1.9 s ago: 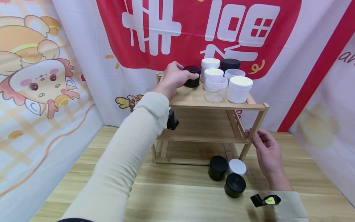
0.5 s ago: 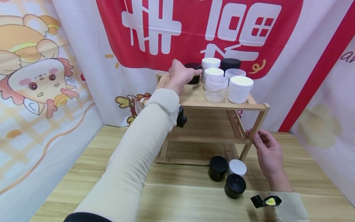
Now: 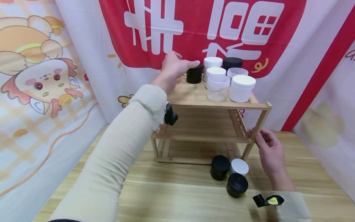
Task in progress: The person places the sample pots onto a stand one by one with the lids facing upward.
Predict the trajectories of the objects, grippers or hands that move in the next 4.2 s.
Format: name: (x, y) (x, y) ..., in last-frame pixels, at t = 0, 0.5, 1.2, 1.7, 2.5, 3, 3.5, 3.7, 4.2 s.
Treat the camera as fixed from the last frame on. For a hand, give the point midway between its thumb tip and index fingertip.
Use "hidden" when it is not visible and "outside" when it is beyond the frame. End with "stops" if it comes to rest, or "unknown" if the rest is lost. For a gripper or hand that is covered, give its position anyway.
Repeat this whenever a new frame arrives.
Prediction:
left hand: (188, 62) (187, 54) (198, 82) (212, 122) (208, 155) (204, 161) (207, 162) (208, 162) (211, 163)

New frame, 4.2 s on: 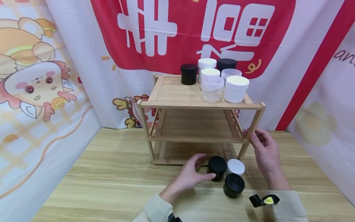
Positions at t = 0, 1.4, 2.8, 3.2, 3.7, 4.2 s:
tall black sample pot: (217, 168) (218, 169) (209, 170) (203, 172) (200, 172) (200, 173)
left hand: (207, 164) (215, 166) (206, 168) (199, 169) stops

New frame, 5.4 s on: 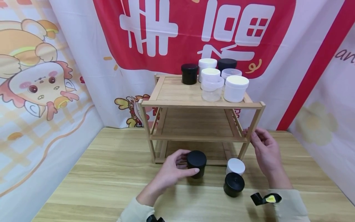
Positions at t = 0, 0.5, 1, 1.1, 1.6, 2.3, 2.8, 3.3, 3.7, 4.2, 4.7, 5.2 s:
tall black sample pot: (196, 164) (194, 162) (193, 163) (194, 163) (192, 162) (187, 156) (186, 157) (180, 155) (176, 138) (174, 116) (180, 96) (183, 83)
left hand: (193, 161) (191, 159) (190, 159) (190, 159) (189, 158) (183, 152) (181, 154) (175, 151) (171, 134) (169, 111) (177, 87) (179, 74)

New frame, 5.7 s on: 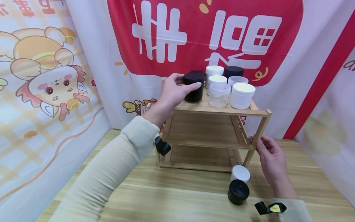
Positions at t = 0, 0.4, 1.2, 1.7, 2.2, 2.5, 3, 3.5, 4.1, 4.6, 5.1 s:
left hand: (190, 80) (190, 80) (193, 80) (193, 81) (194, 81) (194, 81) (193, 81) (185, 74) (186, 80) (193, 102) (201, 129)

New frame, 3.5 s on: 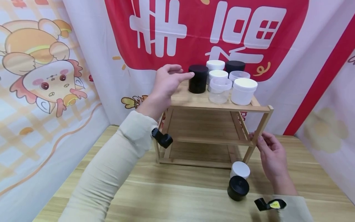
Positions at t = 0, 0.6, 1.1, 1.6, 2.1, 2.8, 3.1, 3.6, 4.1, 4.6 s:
left hand: (184, 70) (186, 76) (193, 99) (201, 126) (201, 139) (201, 153) (203, 156) (206, 160) (212, 163) (216, 165)

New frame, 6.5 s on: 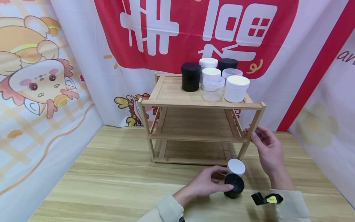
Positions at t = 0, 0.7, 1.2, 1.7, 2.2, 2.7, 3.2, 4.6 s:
small black sample pot: (234, 186) (234, 186) (230, 186) (223, 179) (218, 175) (212, 172) (205, 171) (200, 170)
left hand: (228, 178) (231, 185) (226, 185) (220, 178) (213, 172) (208, 169) (202, 168) (197, 167)

